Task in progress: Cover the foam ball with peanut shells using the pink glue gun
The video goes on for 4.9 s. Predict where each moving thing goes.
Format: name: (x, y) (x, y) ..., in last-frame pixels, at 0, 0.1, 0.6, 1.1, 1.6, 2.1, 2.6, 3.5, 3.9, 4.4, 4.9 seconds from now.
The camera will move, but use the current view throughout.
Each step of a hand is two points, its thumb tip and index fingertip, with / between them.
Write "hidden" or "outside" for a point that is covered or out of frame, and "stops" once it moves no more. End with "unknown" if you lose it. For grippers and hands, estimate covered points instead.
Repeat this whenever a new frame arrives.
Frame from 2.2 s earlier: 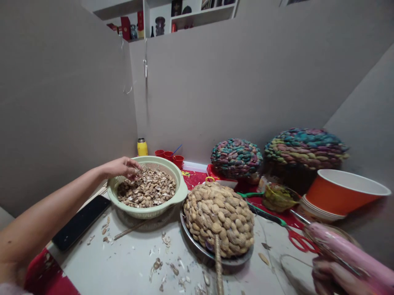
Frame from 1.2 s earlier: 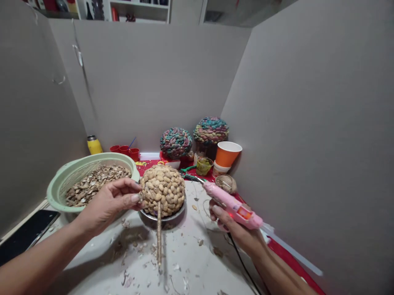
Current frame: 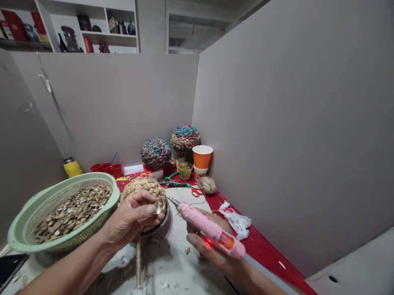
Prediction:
pink glue gun: (209, 229) (213, 222) (198, 228) (200, 226) (208, 214) (203, 225) (203, 232) (213, 233) (206, 245) (202, 245) (202, 244)
peanut shell piece: (158, 208) (163, 212) (173, 232) (176, 241) (167, 228) (174, 238) (177, 243) (162, 223) (153, 211) stops
left hand: (157, 209)/(154, 202) (162, 214)/(157, 207) (173, 239)/(165, 231) (176, 242)/(168, 234) (166, 229)/(160, 222) (174, 238)/(165, 233) (178, 243)/(170, 238) (161, 222)/(154, 217) (154, 212)/(148, 204) (154, 215)/(146, 203) (154, 217)/(145, 204)
right hand: (186, 233)/(189, 235) (187, 226)/(186, 230) (177, 233)/(183, 237) (180, 236)/(180, 244) (189, 219)/(192, 240) (181, 234)/(185, 242) (181, 238)/(185, 248) (186, 234)/(194, 242) (183, 248)/(190, 247) (179, 246)/(188, 245) (178, 243)/(189, 246)

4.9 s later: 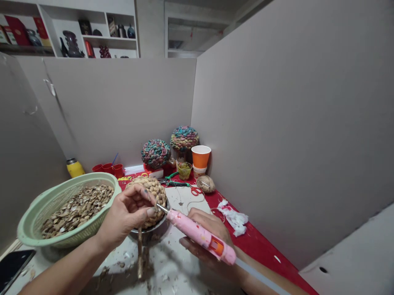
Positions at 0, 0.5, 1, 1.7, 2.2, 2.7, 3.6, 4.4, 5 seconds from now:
pink glue gun: (199, 236) (199, 232) (199, 232) (199, 232) (198, 234) (197, 234) (203, 216) (201, 221) (201, 221)
shell-covered foam ball on a stick: (148, 196) (148, 196) (148, 196) (148, 196) (148, 196) (148, 196) (148, 196) (148, 196) (118, 200)
peanut shell piece: (155, 206) (155, 205) (154, 204) (153, 201) (153, 200) (153, 198) (131, 196) (116, 212) (132, 222)
left hand: (155, 210)/(146, 200) (156, 210)/(147, 199) (153, 208)/(145, 197) (150, 205)/(142, 195) (150, 203)/(142, 194) (150, 202)/(141, 194) (126, 200)/(118, 189) (113, 213)/(106, 209) (129, 226)/(130, 228)
right hand: (178, 235)/(187, 239) (180, 230)/(194, 237) (181, 231)/(193, 238) (181, 230)/(193, 239) (180, 231)/(191, 241) (179, 233)/(192, 240) (206, 224)/(210, 217) (145, 240)/(134, 238) (148, 230)/(138, 227)

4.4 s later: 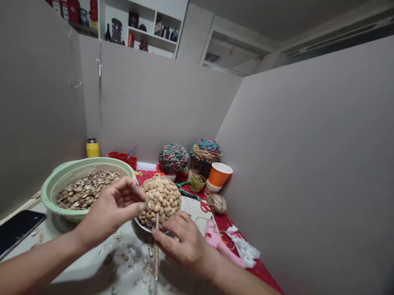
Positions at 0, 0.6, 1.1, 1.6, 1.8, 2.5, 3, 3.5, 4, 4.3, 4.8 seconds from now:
peanut shell piece: (150, 203) (152, 217) (156, 216) (156, 217) (156, 215) hidden hidden hidden hidden hidden hidden
left hand: (147, 204)/(140, 197) (149, 220)/(151, 222) (153, 217)/(153, 222) (154, 218)/(155, 220) (152, 217)/(155, 217) (151, 219)/(154, 217) (153, 217)/(156, 215) (153, 216)/(156, 215) (152, 218)/(155, 215) (152, 219)/(157, 215) (148, 211)/(154, 190)
right hand: (162, 239)/(153, 234) (169, 231)/(162, 225) (170, 231)/(163, 224) (169, 231)/(163, 223) (170, 229)/(164, 223) (181, 209)/(178, 189) (172, 207)/(173, 183) (171, 207)/(173, 184) (163, 222)/(174, 185) (161, 219)/(172, 184) (159, 219)/(173, 185)

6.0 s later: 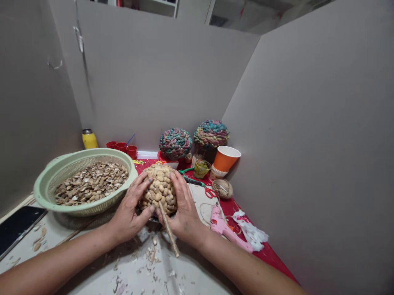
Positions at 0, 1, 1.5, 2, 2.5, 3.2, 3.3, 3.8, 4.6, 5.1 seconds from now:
shell-covered foam ball on a stick: (158, 190) (157, 189) (157, 190) (160, 194) (161, 192) (164, 183) (167, 182) (179, 164) (196, 134) (188, 145)
left hand: (151, 205)/(154, 181) (150, 201)/(153, 180) (149, 200)/(152, 180) (143, 207)/(140, 185) (141, 213)/(137, 189) (135, 204)/(133, 179) (136, 206)/(135, 177) (138, 174)/(145, 158) (140, 143)/(160, 137) (138, 141)/(140, 137)
right hand: (158, 208)/(171, 175) (157, 208)/(168, 174) (156, 206)/(169, 174) (179, 210)/(186, 179) (175, 182)/(177, 167) (174, 177)/(190, 153) (180, 177)/(196, 152) (206, 175)/(231, 138) (209, 150)/(269, 106) (198, 148)/(235, 111)

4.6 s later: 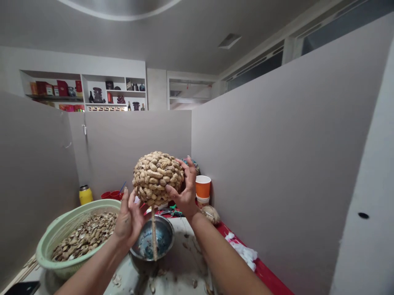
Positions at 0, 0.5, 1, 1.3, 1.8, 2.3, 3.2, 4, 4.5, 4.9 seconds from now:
shell-covered foam ball on a stick: (158, 178) (159, 184) (153, 196) (153, 194) (155, 198) (157, 195) (157, 197) stops
left hand: (129, 188)/(143, 182) (128, 187)/(131, 184) (139, 191)/(145, 185) (135, 188)/(144, 184) (138, 191)/(147, 188) (136, 188)/(150, 187) unknown
right hand: (166, 185)/(187, 158) (164, 185)/(181, 160) (156, 202)/(167, 164) (154, 203)/(166, 163) (168, 195)/(170, 171) (171, 186)/(176, 171) (172, 185)/(170, 179) stops

